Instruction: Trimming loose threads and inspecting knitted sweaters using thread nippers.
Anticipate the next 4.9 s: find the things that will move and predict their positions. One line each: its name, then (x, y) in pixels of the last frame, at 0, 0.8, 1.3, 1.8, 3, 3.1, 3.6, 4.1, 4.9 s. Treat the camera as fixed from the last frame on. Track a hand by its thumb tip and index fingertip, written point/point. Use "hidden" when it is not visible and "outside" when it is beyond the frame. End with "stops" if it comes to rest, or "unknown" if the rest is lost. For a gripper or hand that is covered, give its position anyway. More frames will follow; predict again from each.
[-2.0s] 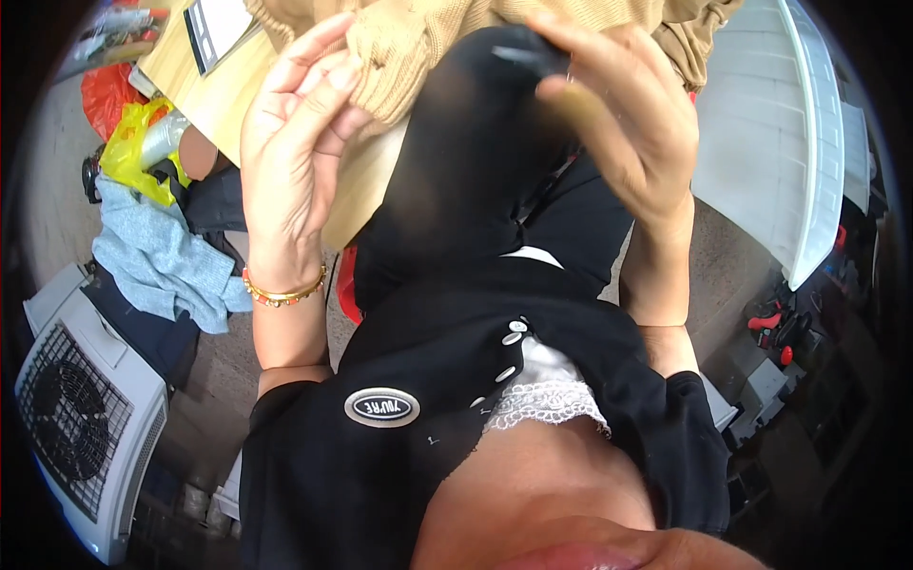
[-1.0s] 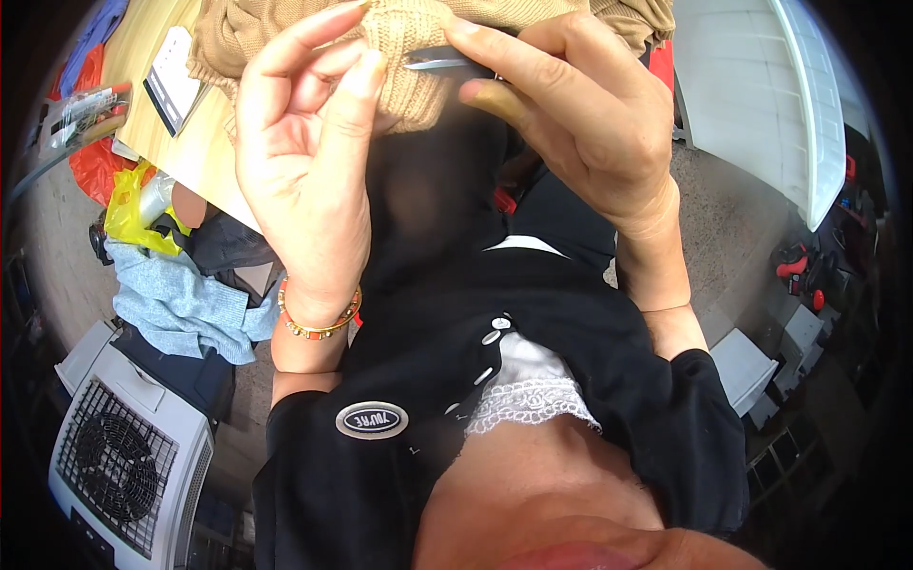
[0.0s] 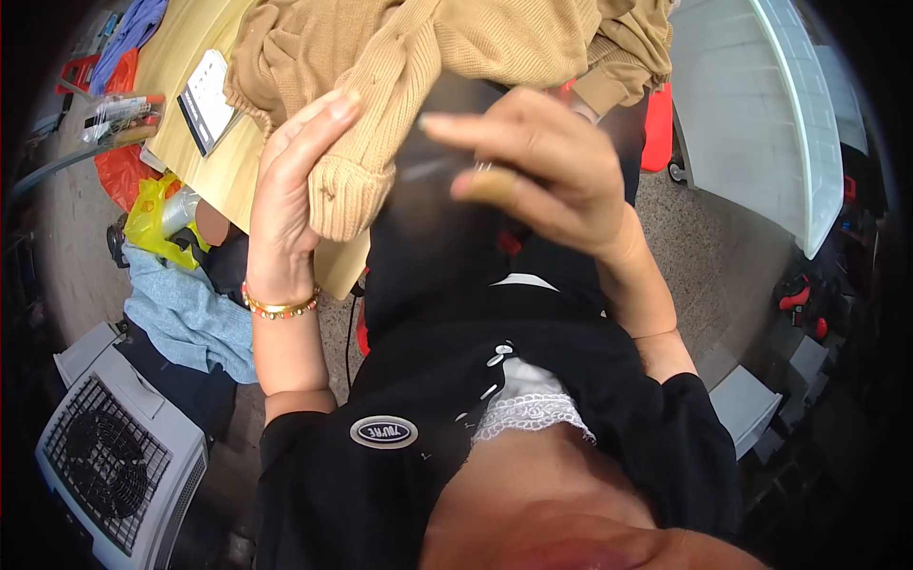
tan knitted cardigan: (414, 50) (423, 37) (425, 39) outside outside outside (471, 57) (478, 87) (499, 49)
metal thread nippers: (445, 165) (455, 65) (449, 74) (430, 92) (408, 137) (397, 143) (588, 101) (561, 108) (604, 114)
left hand: (335, 104)/(364, 80) (387, 91)/(391, 39) (387, 101)/(393, 51) (310, 97)/(362, 60) (378, 57)/(399, 51) (371, 66)/(386, 52) (426, 92)/(435, 63) (502, 131)/(451, 29) (511, 130)/(499, 107)
right hand: (455, 195)/(431, 132) (466, 99)/(459, 45) (464, 100)/(452, 61) (449, 116)/(424, 78) (421, 167)/(397, 115) (418, 179)/(392, 126) (575, 140)/(572, 77) (556, 135)/(557, 74) (596, 140)/(600, 92)

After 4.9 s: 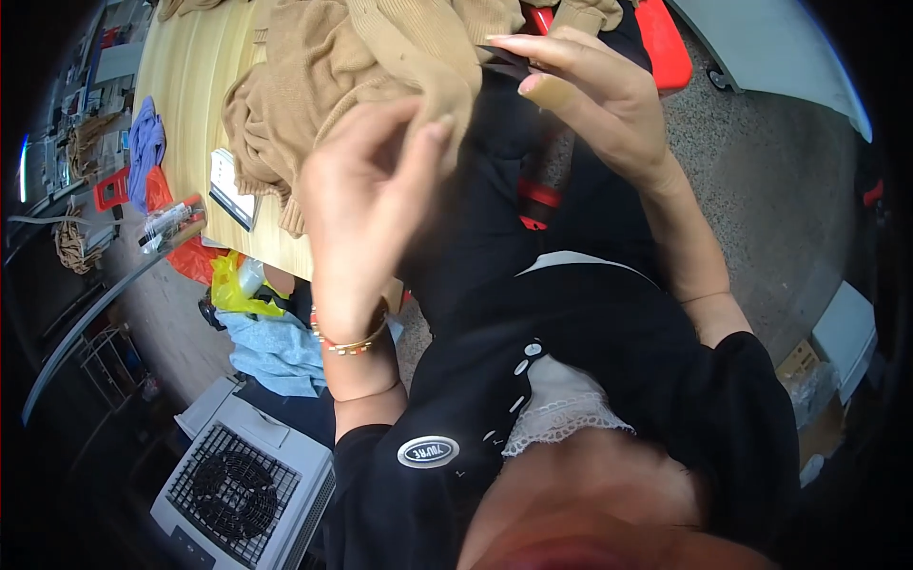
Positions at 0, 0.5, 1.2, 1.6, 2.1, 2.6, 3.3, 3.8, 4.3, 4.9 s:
tan knitted cardigan: (385, 64) (375, 93) (367, 91) (350, 98) (344, 111) (353, 119) (353, 120) (345, 92) (364, 85) (353, 115)
metal thread nippers: (514, 64) (442, 93) (434, 95) (405, 135) (377, 162) (385, 82) (369, 101) (343, 158) (357, 197) (417, 81)
left hand: (435, 129)/(423, 110) (377, 137)/(381, 92) (384, 137)/(385, 96) (290, 169)/(335, 115) (319, 138)/(325, 107) (324, 156)/(317, 122) (326, 163)/(312, 126) (256, 98)/(348, 79) (311, 90)/(344, 80) (345, 160)/(348, 138)
right hand: (521, 95)/(495, 45) (468, 120)/(438, 57) (467, 113)/(432, 64) (430, 154)/(391, 122) (400, 176)/(350, 146) (406, 102)/(370, 71) (395, 112)/(361, 89) (370, 165)/(329, 146) (388, 199)/(341, 181) (433, 98)/(399, 70)

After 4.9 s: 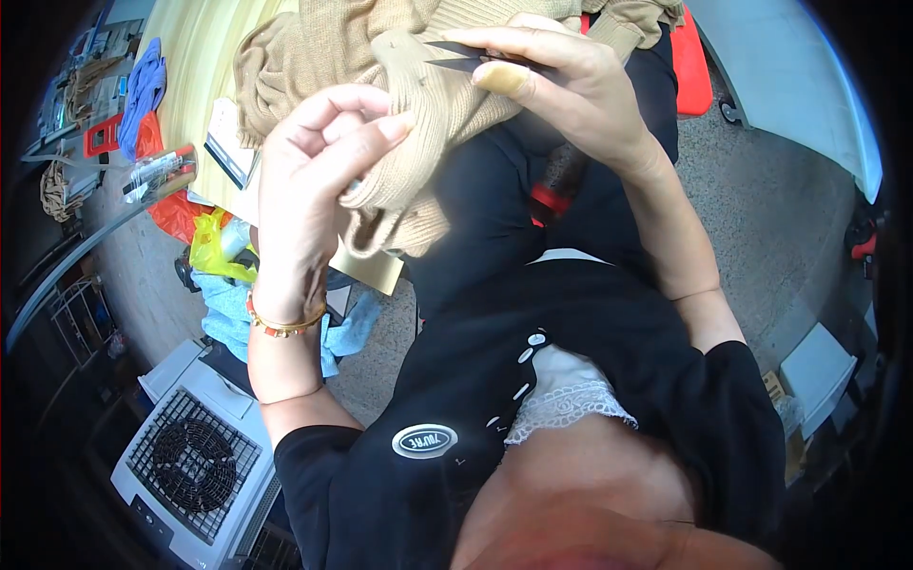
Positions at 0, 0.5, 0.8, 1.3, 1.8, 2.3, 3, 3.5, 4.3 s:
tan knitted cardigan: (399, 78) (415, 83) (419, 84) (415, 86) (425, 75) (421, 94) (429, 96) (437, 101) (460, 105)
metal thread nippers: (474, 58) (479, 76) (476, 88) (467, 93) (409, 182) (460, 58) (458, 58) (652, 77) (751, 124)
left hand: (383, 125)/(387, 102) (384, 135)/(361, 95) (380, 135)/(358, 97) (356, 146)/(354, 98) (367, 83)/(360, 46) (375, 84)/(352, 31) (367, 84)/(352, 34) (448, 202)/(414, 85) (408, 217)/(387, 149)
right hand: (487, 79)/(457, 42) (498, 110)/(470, 30) (501, 119)/(475, 45) (490, 121)/(458, 78) (446, 191)/(402, 170) (483, 86)/(449, 33) (497, 69)/(457, 20) (574, 73)/(584, 26) (719, 126)/(727, 82)

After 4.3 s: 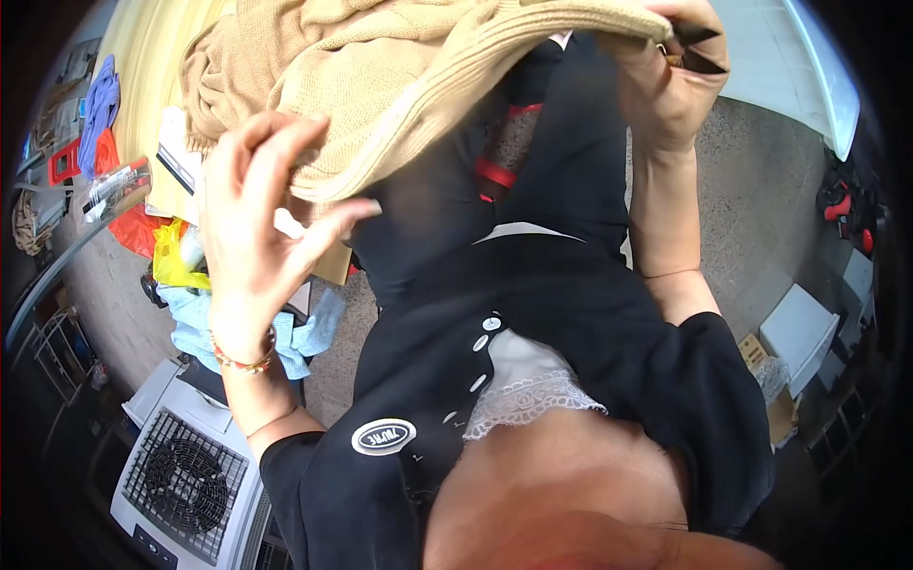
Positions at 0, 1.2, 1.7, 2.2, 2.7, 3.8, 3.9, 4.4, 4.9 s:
tan knitted cardigan: (371, 71) (326, 101) (311, 96) (306, 98) (287, 127) (309, 104) (309, 100) (278, 114) (282, 115)
metal thread nippers: (688, 50) (551, 92) (456, 38) (316, 62) (256, 127) (336, 66) (332, 67) (252, 117) (254, 116)
left hand: (341, 198)/(312, 130) (281, 137)/(287, 98) (286, 126)/(285, 108) (263, 122)/(265, 103) (258, 120)/(260, 103) (278, 114)/(278, 96) (271, 107)/(272, 91) stops
right hand: (651, 53)/(657, 13) (527, 101)/(513, 76) (431, 58)/(395, 21) (330, 75)/(304, 50) (279, 128)/(251, 116) (346, 80)/(327, 47) (342, 83)/(327, 50) (285, 118)/(239, 101) (279, 121)/(243, 102)

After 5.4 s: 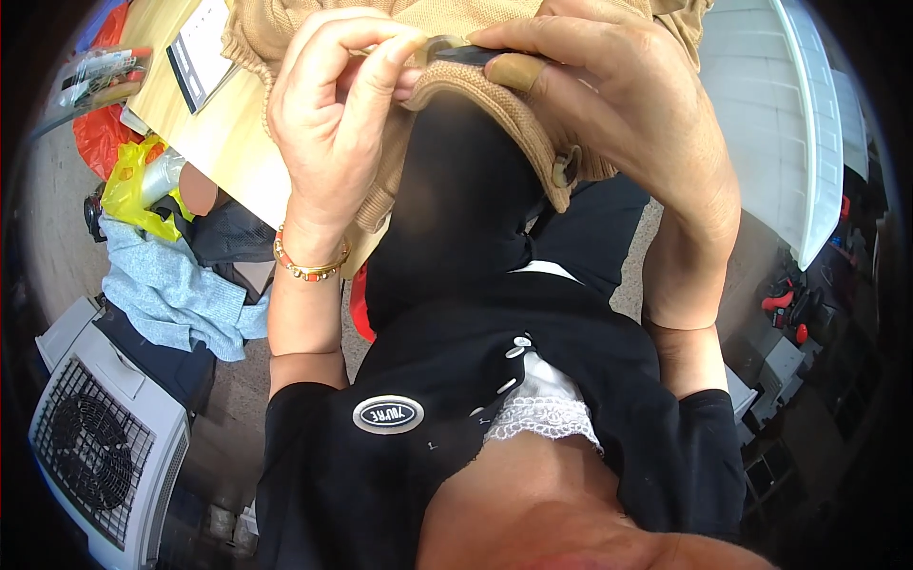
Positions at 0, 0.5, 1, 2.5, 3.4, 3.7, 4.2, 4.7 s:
tan knitted cardigan: (456, 68) (466, 71) (451, 62) (484, 132) (485, 113) (485, 111) (485, 125) (456, 122)
metal thread nippers: (478, 57) (480, 59) (587, 122) (553, 147) (520, 151) (516, 150) (569, 149) (537, 129)
left hand: (388, 50)/(395, 34) (382, 45)/(384, 25) (345, 72)/(354, 33) (439, 139)/(427, 119) (408, 124)/(395, 103) (423, 124)/(404, 102) (428, 179)/(404, 101) (416, 155)/(401, 121)
right hand: (504, 86)/(489, 32) (505, 64)/(492, 25) (575, 136)/(568, 109) (565, 184)/(562, 118) (527, 176)/(526, 124) (529, 174)/(536, 138) (581, 184)/(586, 135) (551, 157)/(537, 103)

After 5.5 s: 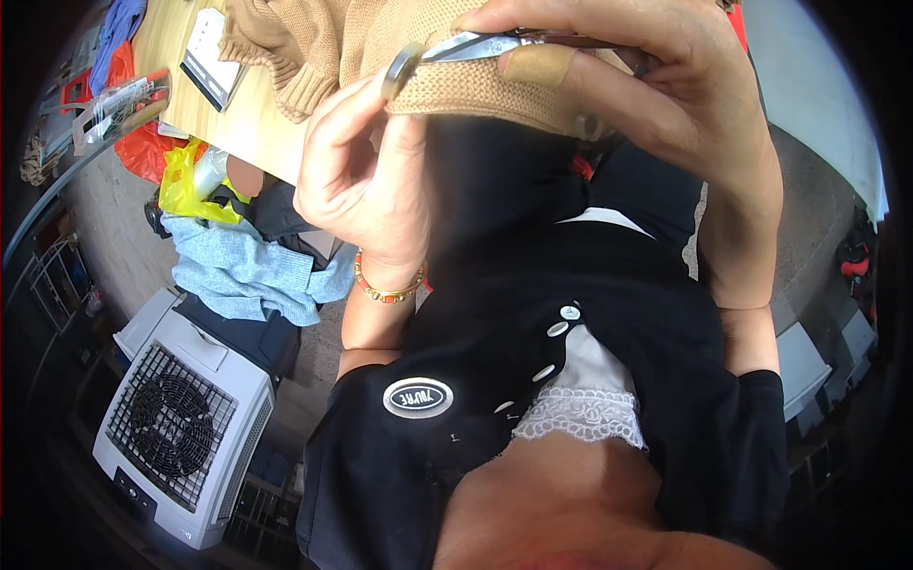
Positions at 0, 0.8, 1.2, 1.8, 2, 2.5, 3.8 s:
tan knitted cardigan: (428, 57) (425, 62) (427, 61) (479, 82) (486, 84) (467, 91) (441, 100)
metal thread nippers: (499, 44) (493, 49) (497, 49) (677, 77) (646, 99) (595, 106) (509, 72)
left hand: (417, 104)/(373, 77) (410, 104)/(377, 77) (416, 103)/(381, 75) (572, 226)/(611, 208) (436, 146)/(415, 110) (423, 145)/(419, 97) (394, 125)/(377, 113)
right hand: (537, 68)/(493, 12) (541, 72)/(479, 9) (554, 71)/(488, 12) (632, 101)/(607, 8) (599, 119)/(582, 39) (582, 129)/(559, 66) (525, 124)/(487, 32)

